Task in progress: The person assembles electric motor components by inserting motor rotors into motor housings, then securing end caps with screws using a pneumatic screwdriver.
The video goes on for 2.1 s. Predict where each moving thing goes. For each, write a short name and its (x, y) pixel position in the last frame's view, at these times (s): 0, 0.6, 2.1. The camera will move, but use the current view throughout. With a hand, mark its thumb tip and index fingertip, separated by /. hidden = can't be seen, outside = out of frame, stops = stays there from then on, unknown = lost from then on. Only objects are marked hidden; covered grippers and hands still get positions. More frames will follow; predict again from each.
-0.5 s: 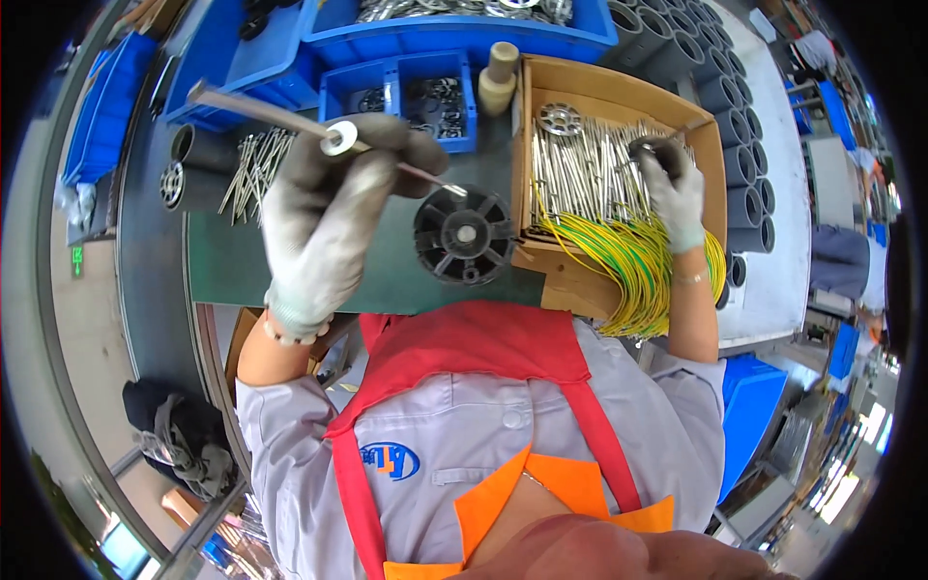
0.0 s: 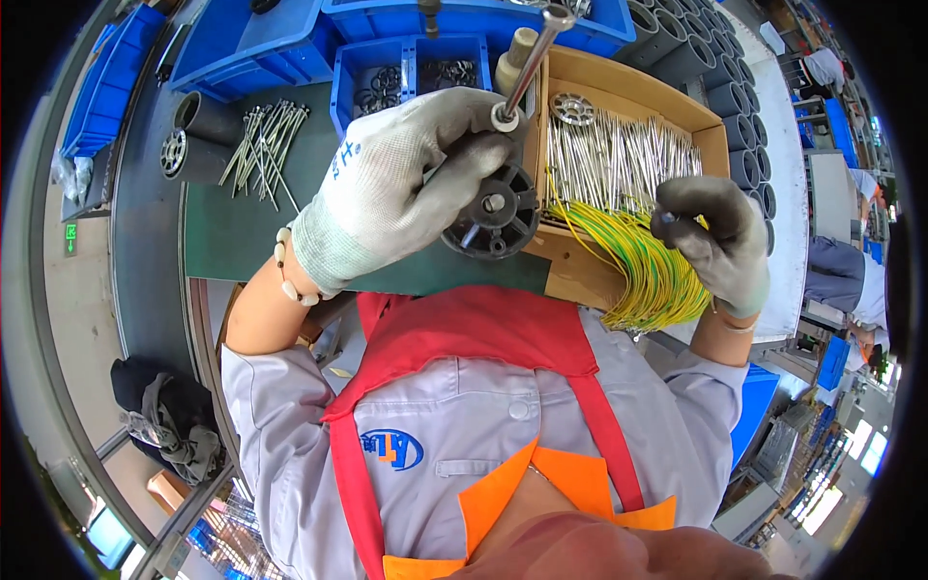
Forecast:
long bolt with washer: (510, 107) (488, 167) (505, 180)
long steel bolt: (667, 219) (581, 242) hidden
left hand: (473, 158)/(495, 133) (503, 286)/(477, 152) (493, 274)/(479, 156)
right hand: (666, 234)/(660, 195) (658, 273)/(631, 232) (527, 286)/(522, 243)

